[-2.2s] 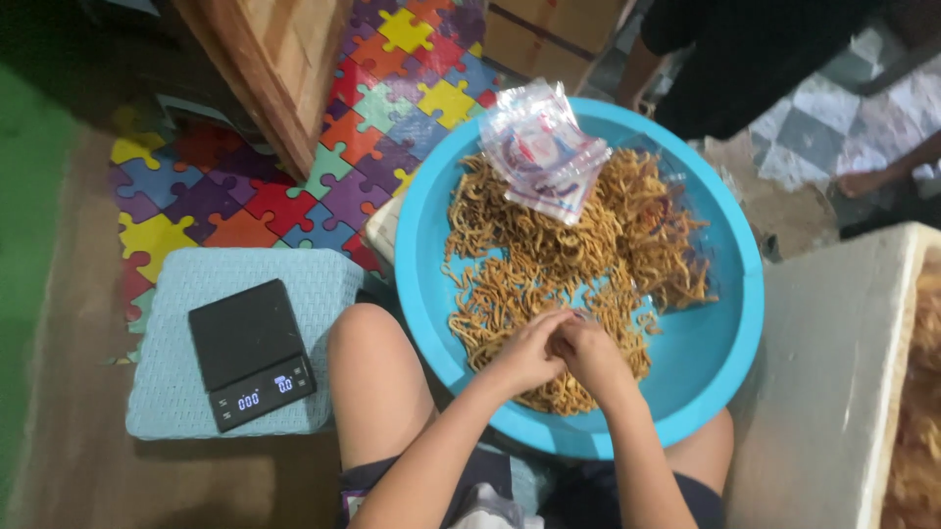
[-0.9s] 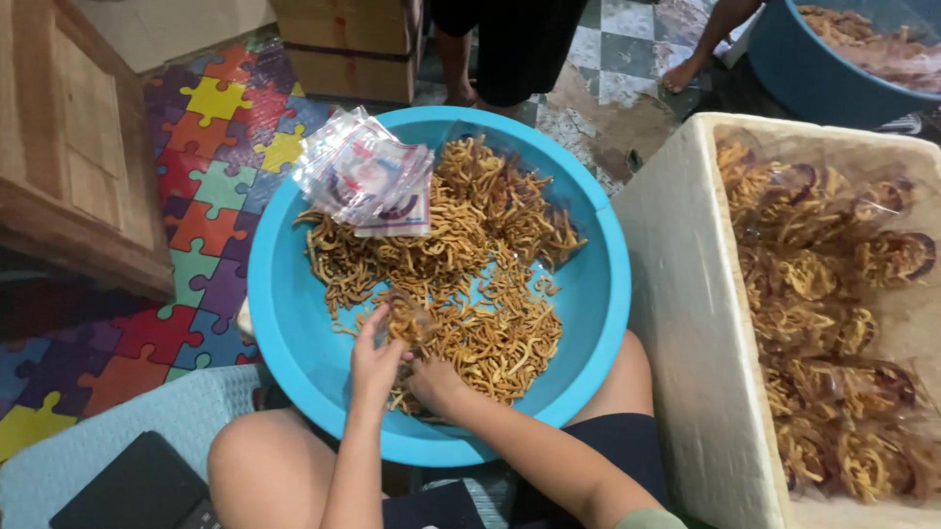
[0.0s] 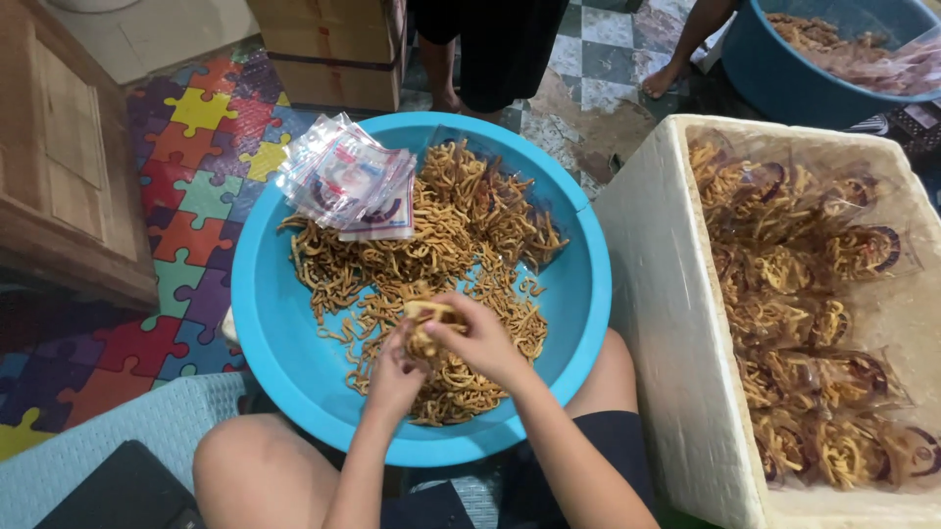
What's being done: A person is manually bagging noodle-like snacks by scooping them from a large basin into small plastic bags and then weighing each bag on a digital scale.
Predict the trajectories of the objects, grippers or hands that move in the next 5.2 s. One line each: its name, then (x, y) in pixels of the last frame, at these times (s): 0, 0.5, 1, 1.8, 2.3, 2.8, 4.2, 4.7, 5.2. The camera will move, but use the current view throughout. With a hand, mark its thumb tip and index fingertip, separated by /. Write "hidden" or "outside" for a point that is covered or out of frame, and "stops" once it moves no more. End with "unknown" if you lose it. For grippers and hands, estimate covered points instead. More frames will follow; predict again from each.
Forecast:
left hand: (435, 371)/(419, 320) (430, 357)/(416, 324) (433, 368)/(420, 323) (425, 362)/(418, 317) (421, 370)/(427, 330) (332, 330)/(318, 314) (414, 359)/(416, 320) (405, 354)/(419, 330) (404, 361)/(416, 325)
right hand: (426, 327)/(424, 307) (418, 349)/(409, 333) (421, 352)/(424, 348) (440, 348)/(439, 314) (431, 355)/(440, 318) (439, 333)/(418, 296) (429, 345)/(396, 306) (448, 289)/(443, 252) (458, 294)/(455, 269)

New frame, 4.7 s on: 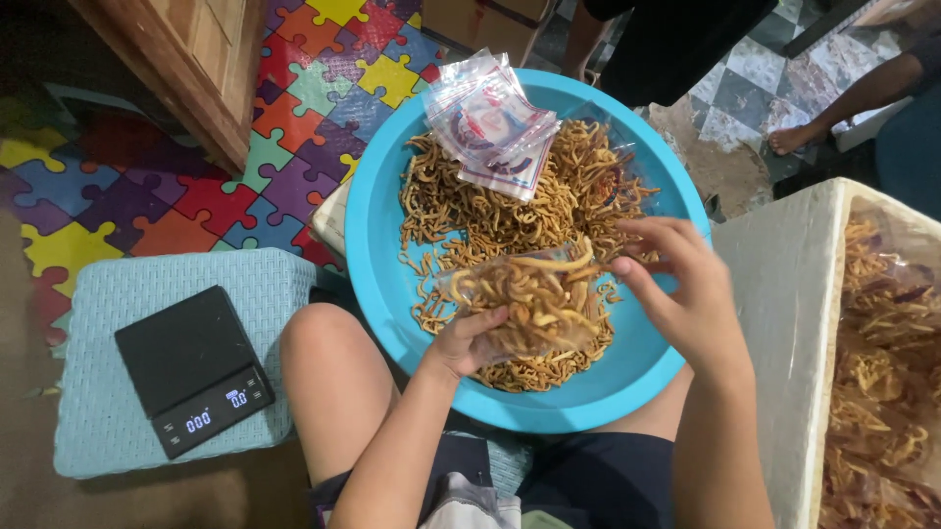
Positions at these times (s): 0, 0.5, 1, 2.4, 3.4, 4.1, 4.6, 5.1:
clear printed plastic snack bag: (526, 301) (521, 300) (508, 285) (619, 210) hidden hidden hidden hidden
clear printed plastic snack bag: hidden hidden hidden hidden (471, 209) (530, 363) (561, 350) (449, 236)
left hand: (509, 308)/(521, 291) (510, 315)/(527, 285) (483, 307)/(509, 278) (481, 259)/(487, 258) (465, 230)/(475, 244) (530, 339)/(527, 355) (564, 341)/(566, 312) (427, 248)/(419, 203)
right hand: (612, 264)/(617, 226) (614, 272)/(618, 247) (643, 298)/(631, 258) (565, 199)/(565, 192) (503, 250)/(498, 250) (525, 359)/(532, 360) (582, 330)/(591, 336) (563, 266)/(555, 244)

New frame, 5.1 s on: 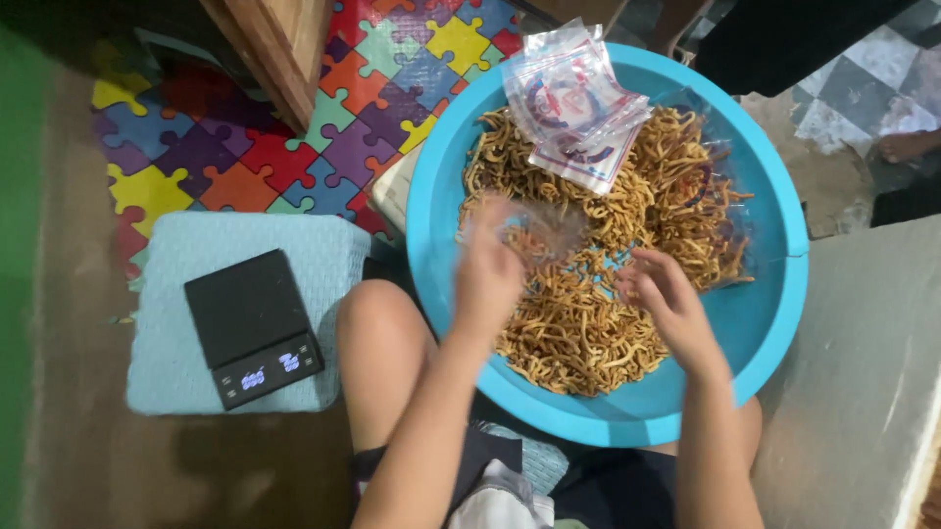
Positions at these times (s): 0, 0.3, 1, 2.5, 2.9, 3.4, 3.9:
clear printed plastic snack bag: (526, 235) (505, 209) (515, 210) (547, 269) (583, 308) (588, 302) (605, 299)
handful of noodle snacks: hidden hidden hidden (660, 297) (615, 287) (595, 285) (601, 284)
left hand: (501, 245)/(499, 195) (471, 235)/(464, 182) (480, 232)/(482, 182) (556, 302)/(573, 262) (586, 326)/(579, 281) (588, 327)/(587, 267) (591, 321)/(585, 260)
right hand: (641, 278)/(634, 251) (534, 249)/(549, 228) (482, 332)/(488, 293) (662, 319)/(682, 277) (605, 308)/(627, 269) (610, 312)/(620, 272) (667, 299)/(656, 282)

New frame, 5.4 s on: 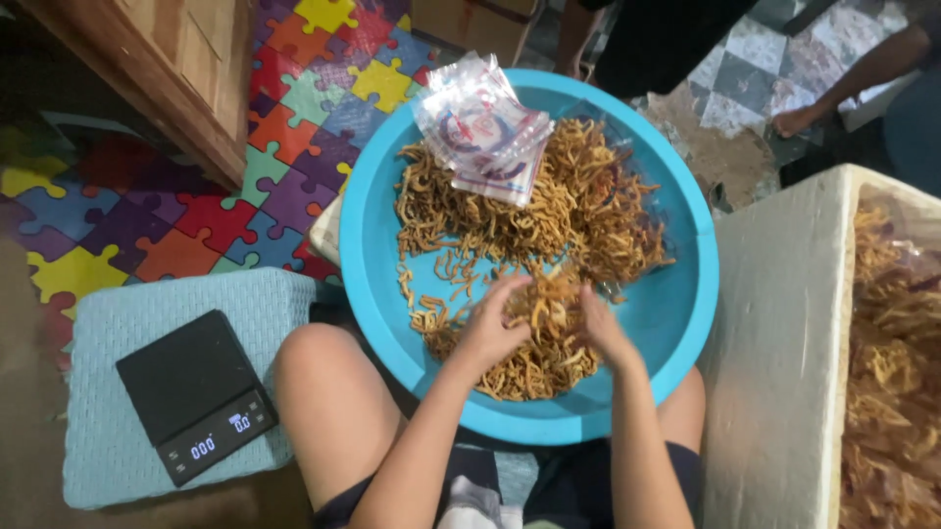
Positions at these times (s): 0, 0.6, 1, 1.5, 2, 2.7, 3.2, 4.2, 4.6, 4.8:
clear printed plastic snack bag: (547, 306) (525, 314) (529, 318) (521, 308) (520, 309) (479, 294) (493, 295) (514, 299) (517, 317) (544, 281)
left hand: (526, 331)/(534, 280) (524, 338)/(516, 289) (530, 345)/(536, 292) (523, 331)/(523, 282) (512, 326)/(526, 282) (486, 309)/(481, 261) (489, 307)/(493, 259) (499, 316)/(512, 269) (486, 272)/(483, 252) (460, 265)/(442, 273)
right hand: (583, 280)/(570, 291) (526, 317)/(518, 303) (529, 313)/(527, 298) (536, 332)/(526, 325) (523, 332)/(515, 328) (513, 334)/(504, 327) (495, 363)/(493, 347) (544, 320)/(529, 304) (542, 305)/(549, 325) (584, 271)/(570, 296)

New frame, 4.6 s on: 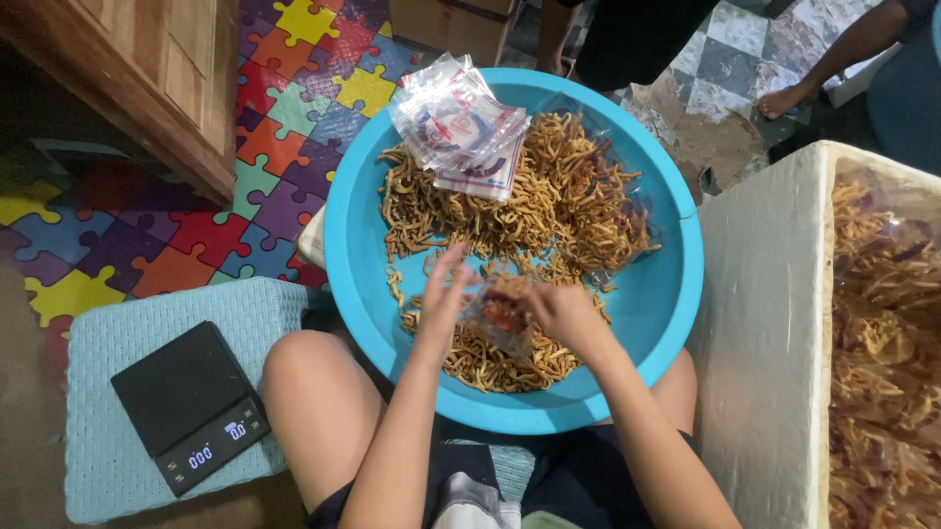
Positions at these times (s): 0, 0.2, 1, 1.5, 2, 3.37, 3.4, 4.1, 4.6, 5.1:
clear printed plastic snack bag: (503, 309) (524, 271) (507, 314) (519, 314) (508, 314) (492, 281) (493, 282) (501, 302) (506, 303) (515, 317)
left hand: (467, 265)/(464, 246) (439, 260)/(426, 270) (470, 275)/(489, 284) (516, 343)/(519, 301) (514, 341)/(523, 300) (474, 309)/(481, 275) (475, 310)/(481, 275) (486, 331)/(497, 288) (493, 322)/(510, 286) (505, 341)/(520, 295)
right hand: (527, 295)/(535, 315) (563, 258)/(551, 283) (539, 307)/(535, 296) (569, 311)/(569, 301) (526, 307)/(521, 286) (540, 312)/(535, 308) (556, 304)/(548, 298) (577, 286)/(561, 284) (561, 297)/(545, 247) (536, 297)/(529, 281)

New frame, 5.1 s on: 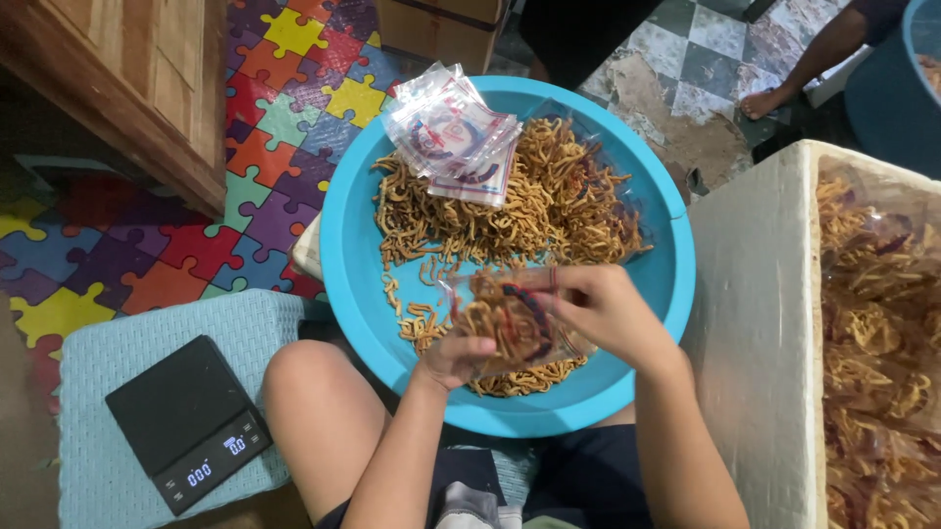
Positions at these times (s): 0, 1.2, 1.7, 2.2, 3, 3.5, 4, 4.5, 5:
clear printed plastic snack bag: (512, 319) (479, 282) (488, 299) (461, 292) (546, 144) stops
clear printed plastic snack bag: hidden hidden hidden hidden hidden hidden (462, 132) (502, 247) (521, 300)
left hand: (503, 344)/(516, 298) (469, 310)/(478, 281) (481, 330)/(489, 288) (458, 316)/(472, 284) (469, 264)/(460, 254) (469, 263)/(465, 254) (467, 266)/(463, 254) (491, 273)/(459, 232) (512, 313)/(508, 314)
right hand: (532, 299)/(525, 284) (480, 332)/(470, 311) (566, 285)/(563, 272) (555, 270)/(540, 284) (566, 123)/(566, 134) (453, 187)/(444, 147) (469, 171)/(455, 146) (538, 235)/(527, 251) (530, 320)/(537, 277)

